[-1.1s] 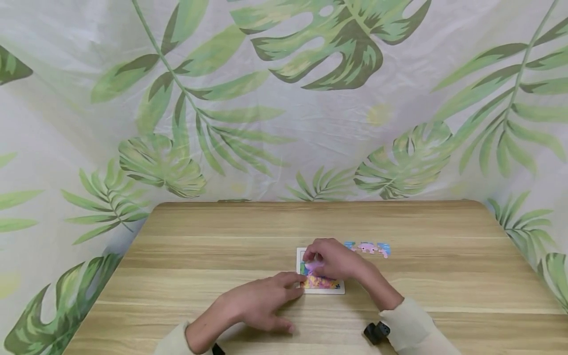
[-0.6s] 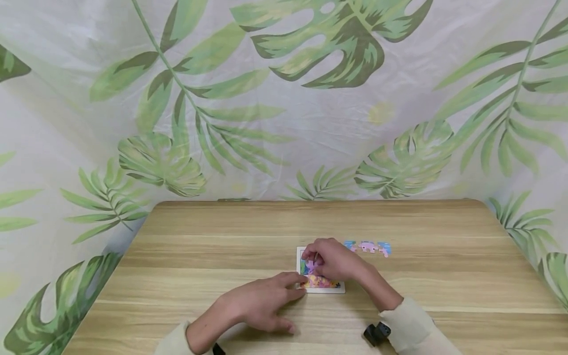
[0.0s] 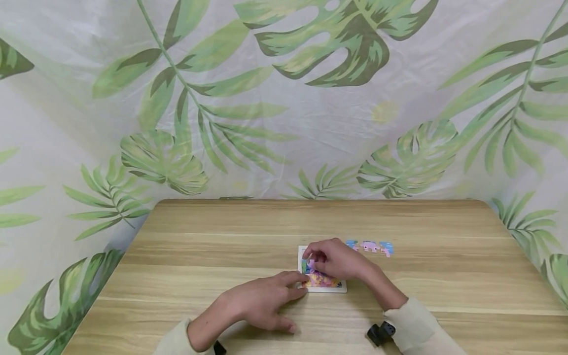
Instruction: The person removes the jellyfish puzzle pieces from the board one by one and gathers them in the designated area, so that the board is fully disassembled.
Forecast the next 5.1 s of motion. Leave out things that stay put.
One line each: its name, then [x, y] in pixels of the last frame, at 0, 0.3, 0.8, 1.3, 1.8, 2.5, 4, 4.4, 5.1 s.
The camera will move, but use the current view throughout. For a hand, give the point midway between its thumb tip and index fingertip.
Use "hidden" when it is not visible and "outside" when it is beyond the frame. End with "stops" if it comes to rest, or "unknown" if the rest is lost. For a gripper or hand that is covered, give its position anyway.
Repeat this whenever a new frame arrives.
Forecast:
green and purple puzzle piece: [308, 266] [308, 265] [319, 262] [343, 259] [357, 259] [355, 262] [355, 261] [354, 261] hidden
right hand: [299, 261] [298, 259] [311, 257] [334, 254] [348, 254] [345, 255] [345, 257] [344, 257] [326, 259]

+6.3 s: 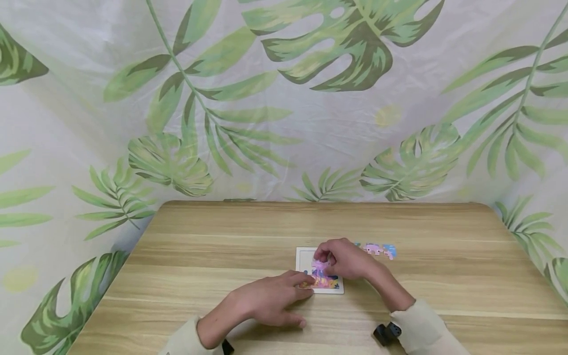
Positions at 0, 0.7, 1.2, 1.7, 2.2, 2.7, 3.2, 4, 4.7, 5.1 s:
pink and purple puzzle piece: [319, 268] [319, 267] [320, 265] [329, 264] [352, 264] [368, 265] [377, 265] stops
right hand: [310, 265] [310, 262] [310, 257] [323, 258] [342, 256] [356, 258] [365, 258] [363, 261] [362, 260] [353, 256]

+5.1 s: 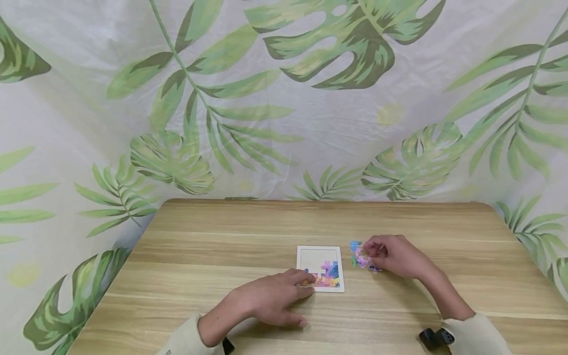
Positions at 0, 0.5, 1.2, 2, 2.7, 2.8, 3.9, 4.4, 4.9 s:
pink and blue puzzle piece: [331, 268] [331, 268] [331, 268] [333, 267] [332, 267] [333, 267] [348, 268] [371, 268] [391, 268]
left hand: [300, 305] [308, 305] [312, 307] stops
right hand: [354, 256] [333, 257] [324, 263] [324, 264] [324, 261] [323, 261] [337, 260] [359, 261] [378, 262]

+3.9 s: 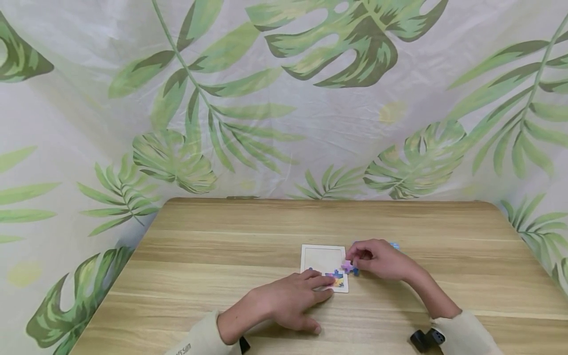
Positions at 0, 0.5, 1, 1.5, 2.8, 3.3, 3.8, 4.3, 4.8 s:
pink and blue puzzle piece: [351, 267] [373, 267] [393, 268] stops
right hand: [339, 260] [361, 261] [381, 261] [384, 260] [380, 262] [379, 259] [366, 259] [353, 260] [329, 263]

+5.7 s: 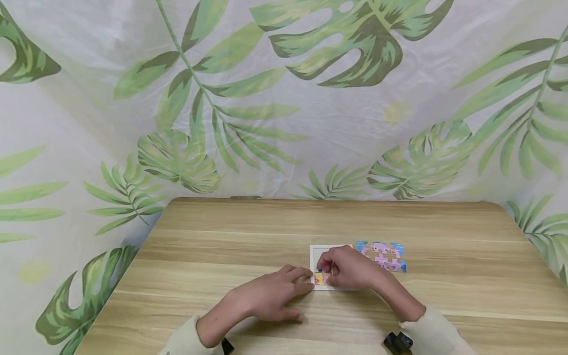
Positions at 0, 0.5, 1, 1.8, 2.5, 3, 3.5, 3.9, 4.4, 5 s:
yellow puzzle piece with blue tab: [319, 278] [320, 278] [321, 277] [322, 277] [350, 278] [366, 281] stops
right hand: [313, 275] [313, 274] [314, 274] [314, 268] [339, 267] [355, 271] stops

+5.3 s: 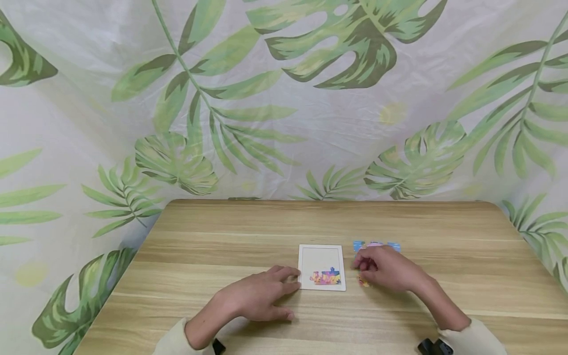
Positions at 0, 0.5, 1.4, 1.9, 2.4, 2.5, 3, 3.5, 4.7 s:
orange and pink puzzle piece: [321, 278] [321, 278] [321, 279] [321, 279] [321, 279] [321, 279] [321, 279] [324, 278] [357, 275]
right hand: [346, 270] [325, 266] [313, 275] [314, 276] [314, 275] [314, 275] [313, 273] [316, 272] [348, 269]

